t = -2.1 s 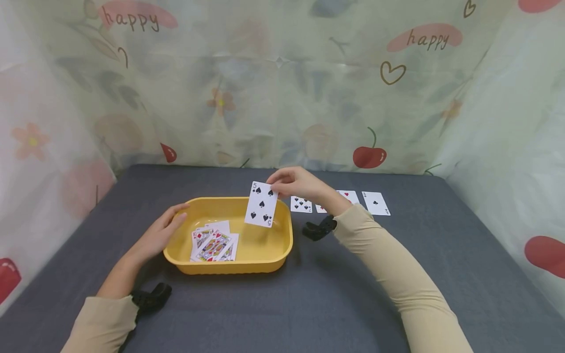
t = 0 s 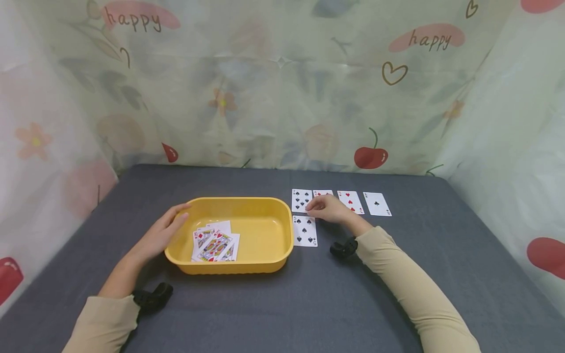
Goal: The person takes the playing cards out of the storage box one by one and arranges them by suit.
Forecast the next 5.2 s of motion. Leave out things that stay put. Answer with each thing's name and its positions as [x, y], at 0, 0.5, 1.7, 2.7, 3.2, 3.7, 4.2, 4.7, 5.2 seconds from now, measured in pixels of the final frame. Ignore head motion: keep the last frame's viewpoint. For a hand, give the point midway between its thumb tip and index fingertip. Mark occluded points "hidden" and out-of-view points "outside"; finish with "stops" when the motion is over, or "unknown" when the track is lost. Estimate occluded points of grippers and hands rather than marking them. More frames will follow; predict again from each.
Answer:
king of hearts card: [215, 246] [215, 246] [215, 246] [217, 248] [224, 248] [233, 245] [241, 223] [260, 210] [290, 198]
right hand: [307, 211] [295, 198] [216, 228] [217, 244] [224, 243] [231, 232] [241, 209] [263, 195] [294, 186]

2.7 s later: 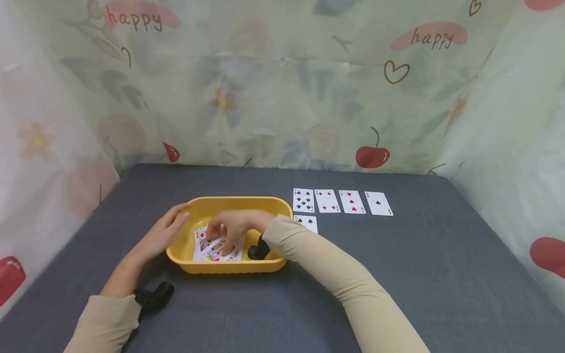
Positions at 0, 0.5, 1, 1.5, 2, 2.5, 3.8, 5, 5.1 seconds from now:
king of hearts card: [218, 247] [226, 248] [235, 245] [242, 223] [261, 210] [291, 198] [359, 217] [360, 231] [360, 231]
right hand: [218, 244] [225, 243] [232, 232] [242, 209] [264, 194] [295, 185] [362, 207] [357, 213] [348, 209]

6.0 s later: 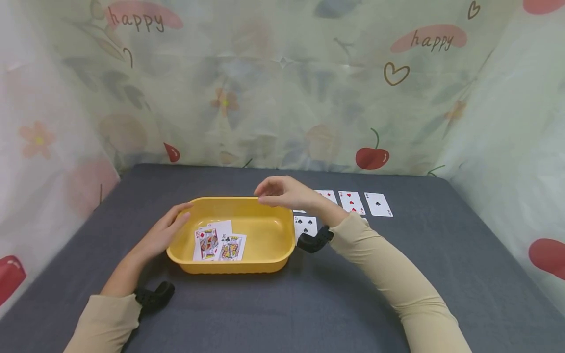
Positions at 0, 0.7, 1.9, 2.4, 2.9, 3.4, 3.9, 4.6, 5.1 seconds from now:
king of clubs card: [230, 248] [230, 248] [231, 248] [228, 245] [238, 233] [255, 220] [281, 209] [321, 206] [355, 210]
right hand: [259, 198] [233, 217] [235, 236] [232, 231] [240, 214] [258, 201] [285, 190] [321, 187] [351, 191]

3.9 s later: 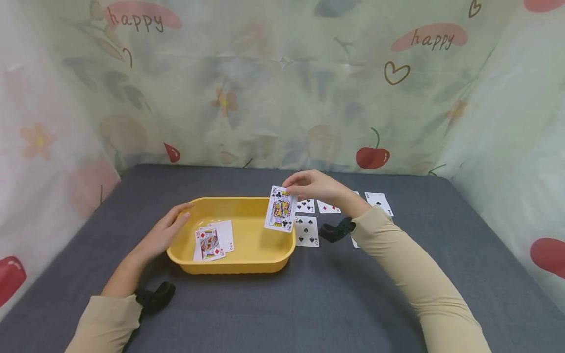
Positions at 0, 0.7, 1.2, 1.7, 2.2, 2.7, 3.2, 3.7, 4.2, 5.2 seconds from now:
king of clubs card: [281, 209] [321, 206] [356, 210] [387, 220] [392, 231] stops
right hand: [285, 190] [322, 187] [351, 191] [377, 203] [381, 213] [383, 212] [368, 199] [315, 190] [266, 198] [216, 218]

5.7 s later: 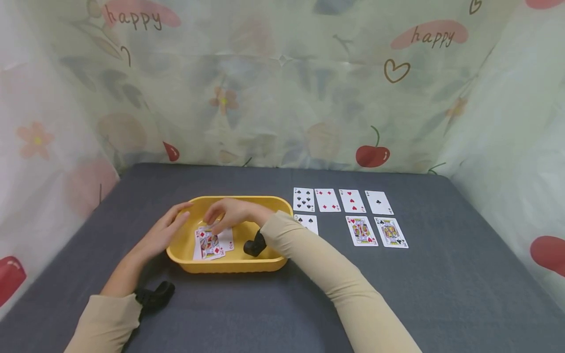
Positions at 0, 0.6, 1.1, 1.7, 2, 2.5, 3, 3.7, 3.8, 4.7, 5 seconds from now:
king of diamonds card: [209, 242] [212, 245] [211, 243] [221, 233] [229, 226] [247, 216] [268, 208] [314, 202] [320, 205] [336, 226] [336, 227]
right hand: [213, 226] [217, 236] [217, 230] [225, 213] [234, 205] [254, 195] [277, 188] [322, 182] [326, 183] [338, 204] [337, 206]

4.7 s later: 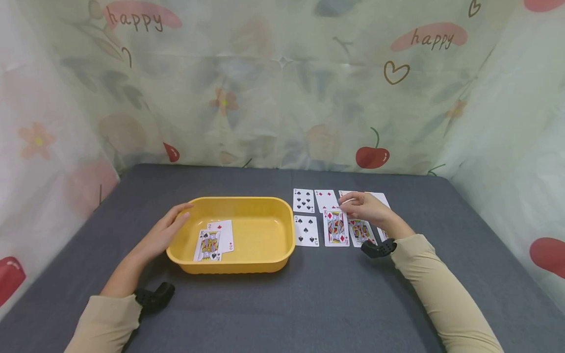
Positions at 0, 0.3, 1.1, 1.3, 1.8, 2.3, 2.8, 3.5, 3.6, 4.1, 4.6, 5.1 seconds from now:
right hand: [338, 205] [337, 207] [319, 201] [304, 199] [258, 201] [231, 208] [217, 218] [213, 227] [214, 229] [214, 236] [209, 232] [214, 219]

